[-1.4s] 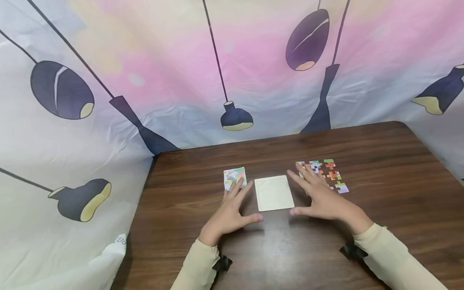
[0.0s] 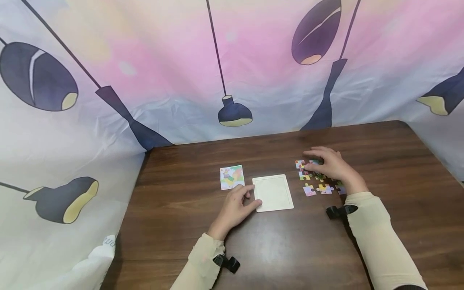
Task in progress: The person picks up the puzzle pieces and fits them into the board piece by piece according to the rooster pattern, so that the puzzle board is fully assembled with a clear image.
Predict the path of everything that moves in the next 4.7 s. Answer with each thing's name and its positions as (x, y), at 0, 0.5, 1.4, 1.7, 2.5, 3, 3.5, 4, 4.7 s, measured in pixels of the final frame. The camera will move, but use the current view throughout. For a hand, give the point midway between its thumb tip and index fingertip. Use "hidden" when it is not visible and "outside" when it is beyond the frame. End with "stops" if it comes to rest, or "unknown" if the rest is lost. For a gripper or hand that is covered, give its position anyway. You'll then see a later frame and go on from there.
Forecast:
lilac corner puzzle piece with rooster head: (300, 164) (300, 164) (300, 164) (300, 164) (299, 164) (300, 164) (299, 163) (288, 172) (269, 183)
right hand: (299, 160) (300, 163) (298, 164) (298, 163) (298, 163) (296, 164) (298, 164) (287, 171) (268, 182)

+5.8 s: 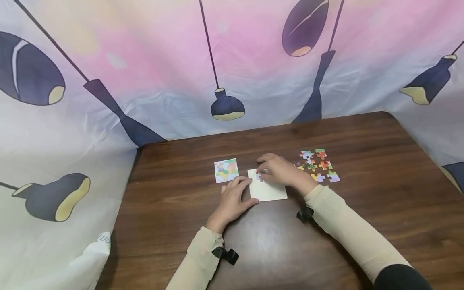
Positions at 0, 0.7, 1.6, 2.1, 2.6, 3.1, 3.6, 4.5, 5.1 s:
blue and lilac edge puzzle piece: (307, 154) (307, 154) (307, 154) (307, 154) (307, 154) (307, 154) (306, 154) (300, 155) (278, 164)
right hand: (254, 177) (247, 179) (289, 152) (305, 150) (309, 151) (308, 154) (306, 155) (301, 155) (279, 164)

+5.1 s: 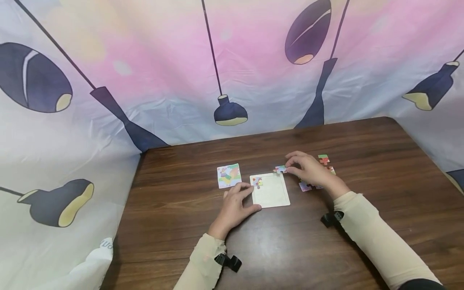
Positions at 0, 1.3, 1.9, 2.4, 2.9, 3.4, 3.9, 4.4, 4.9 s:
blue and lilac edge puzzle piece: (281, 169) (267, 179) stops
right hand: (282, 169) (266, 180) (261, 183) (261, 182) (289, 168) (322, 158) stops

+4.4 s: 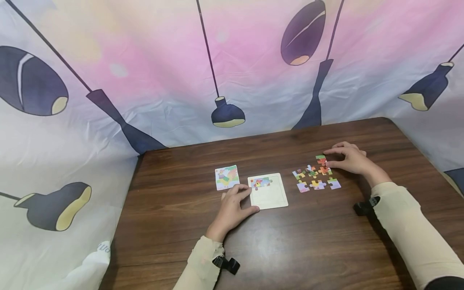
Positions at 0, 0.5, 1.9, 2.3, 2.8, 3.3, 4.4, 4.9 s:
green and red corner puzzle piece: (320, 160) (321, 160) (321, 159) (320, 158) (301, 166) (284, 172) (274, 180) (273, 181)
right hand: (321, 159) (320, 158) (319, 158) (317, 158) (298, 165) (281, 172) (271, 180) (267, 183)

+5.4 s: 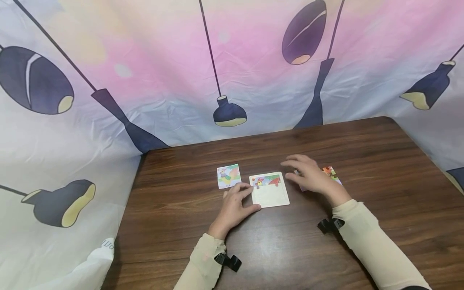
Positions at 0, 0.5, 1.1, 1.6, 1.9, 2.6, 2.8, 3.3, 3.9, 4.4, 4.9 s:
lilac, yellow and green edge puzzle piece: (299, 174) (299, 174) (298, 172) (297, 171) (296, 169) (296, 171) (296, 171) (287, 173) (264, 186) (258, 190) (258, 192)
right hand: (279, 170) (298, 172) (295, 171) (294, 171) (294, 170) (294, 171) (295, 171) (285, 174) (263, 185) (255, 190) (254, 190)

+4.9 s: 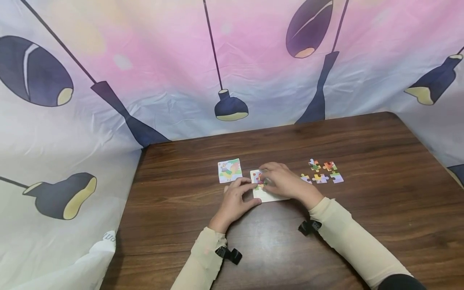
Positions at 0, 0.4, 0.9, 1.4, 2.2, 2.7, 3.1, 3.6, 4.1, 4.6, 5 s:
multicolored puzzle piece with four tabs: (315, 164) (315, 164) (315, 164) (315, 164) (315, 164) (314, 164) (311, 164) (297, 167) (271, 177) (268, 184) (267, 184)
right hand: (256, 186) (257, 186) (256, 185) (296, 160) (315, 164) (312, 165) (309, 165) (295, 168) (271, 179) (266, 185) (266, 185)

